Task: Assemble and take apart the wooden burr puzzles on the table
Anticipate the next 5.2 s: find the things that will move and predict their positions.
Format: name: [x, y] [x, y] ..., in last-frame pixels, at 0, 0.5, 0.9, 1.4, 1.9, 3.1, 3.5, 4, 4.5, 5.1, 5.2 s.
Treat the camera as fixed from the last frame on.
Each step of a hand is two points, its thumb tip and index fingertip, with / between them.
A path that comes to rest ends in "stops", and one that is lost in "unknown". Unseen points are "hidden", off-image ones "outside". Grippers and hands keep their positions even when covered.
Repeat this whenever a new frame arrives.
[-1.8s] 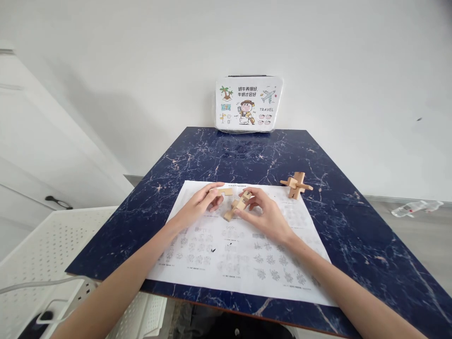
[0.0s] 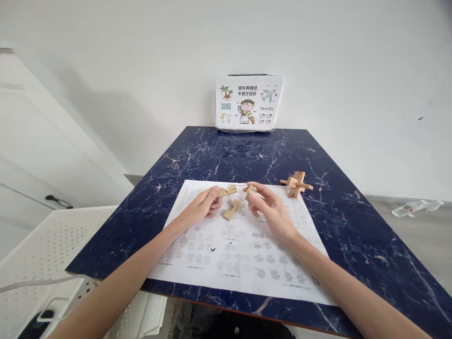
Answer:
light wooden burr puzzle: [251, 193] [241, 200] [238, 207] [239, 210] [239, 211] [243, 206] [240, 211] [241, 212] [236, 200] [226, 190] [227, 191]
notched light wooden puzzle piece: [227, 191] [231, 201] hidden hidden hidden hidden hidden hidden hidden hidden hidden
notched light wooden puzzle piece: [232, 210] [232, 210] hidden hidden hidden hidden hidden [250, 218] [242, 206] [239, 208] [243, 203]
left hand: [222, 188]/[217, 204] [227, 196]/[232, 203] [232, 200]/[228, 214] [236, 201]/[231, 215] [239, 202]/[241, 213] [242, 207]/[244, 216] [242, 207]/[247, 218] [244, 215]/[246, 223] [237, 200]/[239, 214] [226, 187]/[223, 203] [227, 187]/[222, 204]
right hand: [249, 194]/[245, 186] [236, 211]/[242, 186] [232, 218]/[236, 192] [229, 218]/[234, 195] [232, 215]/[235, 193] [233, 215]/[234, 194] [242, 198]/[237, 203] [241, 201]/[238, 206] [246, 194]/[241, 200] [232, 218]/[238, 201] [234, 211]/[241, 196]

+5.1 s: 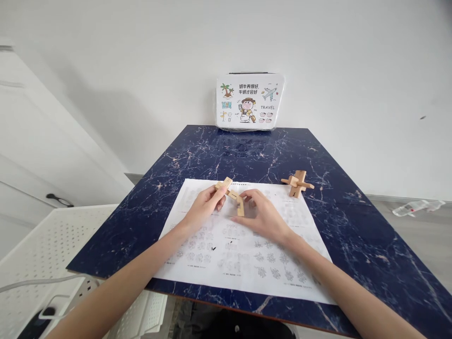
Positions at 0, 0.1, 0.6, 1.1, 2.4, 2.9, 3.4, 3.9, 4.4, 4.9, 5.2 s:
light wooden burr puzzle: [227, 189] [228, 190] [237, 199] [232, 201] [238, 205] [235, 201] [236, 202] [237, 207] [259, 183] [278, 186] [278, 186]
left hand: [227, 186]/[224, 202] [228, 186]/[222, 203] [233, 195]/[232, 192] [232, 195]/[232, 196] [245, 221]/[243, 192] [243, 217]/[239, 188] [244, 222]/[242, 191] [243, 224]/[244, 192] [239, 209]/[239, 192] [238, 208]/[239, 199] [235, 214]/[233, 218]
right hand: [233, 217]/[239, 200] [235, 210]/[241, 195] [247, 192]/[229, 201] [240, 202]/[229, 205] [241, 198]/[229, 201] [246, 194]/[227, 204] [244, 200]/[240, 198] [244, 199]/[253, 216] [260, 185]/[264, 193] [261, 186]/[266, 193] [238, 203]/[243, 211]

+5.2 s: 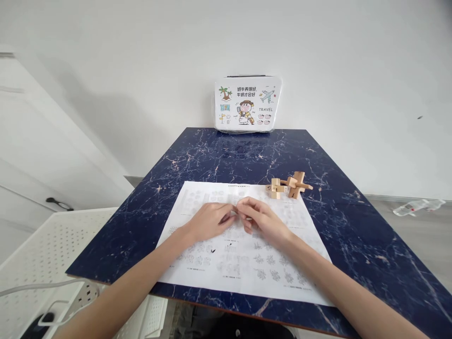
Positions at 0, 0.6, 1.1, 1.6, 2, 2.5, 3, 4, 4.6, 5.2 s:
right hand: [236, 205]/[241, 213] [233, 209]/[236, 218] [233, 209]/[237, 220] [232, 209]/[237, 219] [232, 209]/[237, 219] [232, 209]/[237, 219] [232, 209]/[237, 219] [233, 209]/[237, 219] [274, 183]/[273, 184] [296, 171]/[294, 174]

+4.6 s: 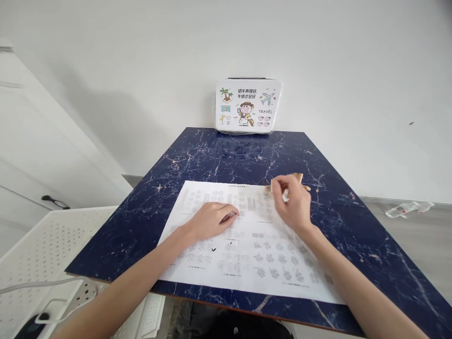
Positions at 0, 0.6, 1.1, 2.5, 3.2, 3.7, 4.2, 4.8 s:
brown wooden cross puzzle: [298, 181] [292, 184] [302, 177] [233, 200] [228, 206] stops
left hand: [235, 216]/[238, 216] [234, 216]/[237, 217] [234, 215]/[237, 217] [230, 205]/[229, 205] [238, 230]/[235, 196] [240, 228]/[235, 196] [238, 228]/[235, 196] [236, 227]/[234, 193]
right hand: [275, 183]/[273, 185] [295, 173]/[293, 176] [311, 166]/[304, 170] [243, 202]/[239, 195] [240, 202]/[236, 206] stops

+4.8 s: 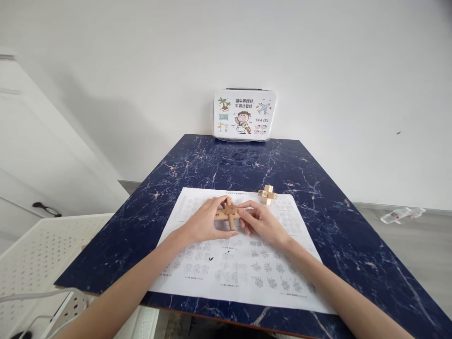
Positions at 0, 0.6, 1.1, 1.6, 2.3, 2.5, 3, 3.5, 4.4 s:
brown wooden cross puzzle: [230, 214] [224, 202] [226, 207] [227, 207] [230, 209] [231, 212] stops
left hand: [235, 235]/[233, 201] [232, 217]/[228, 195] [234, 222]/[233, 202] [233, 224]/[236, 202] unknown
right hand: [237, 210]/[235, 212] [236, 213]/[235, 208] [235, 216]/[236, 224] [237, 216]/[238, 224] [243, 209]/[240, 211] [244, 209]/[241, 210] [244, 211]/[240, 210] [243, 213]/[240, 213] [242, 216]/[236, 216]

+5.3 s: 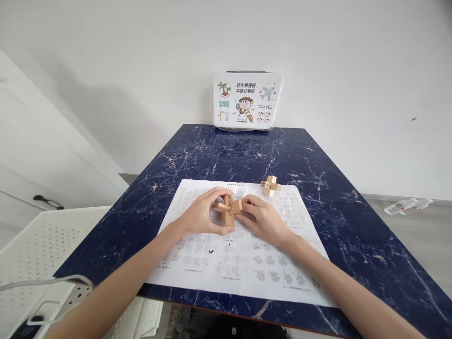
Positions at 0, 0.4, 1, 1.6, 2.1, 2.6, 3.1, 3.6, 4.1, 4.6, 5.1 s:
left hand: [231, 230]/[235, 197] [232, 233]/[235, 195] [229, 224]/[231, 191] [233, 231]/[234, 196] [234, 226]/[234, 194] [236, 227]/[235, 194] [236, 227]/[232, 204] [236, 225]/[231, 202] [237, 222]/[232, 202] [237, 227]/[235, 194] [237, 229]/[236, 196]
right hand: [237, 214]/[237, 216] [237, 215]/[237, 219] [237, 211]/[237, 215] [242, 206]/[240, 210] [244, 204]/[242, 209] [244, 203]/[241, 207] [244, 203]/[242, 209] [244, 203]/[241, 207] [245, 201]/[243, 206] [241, 210]/[238, 210] [243, 210]/[237, 211]

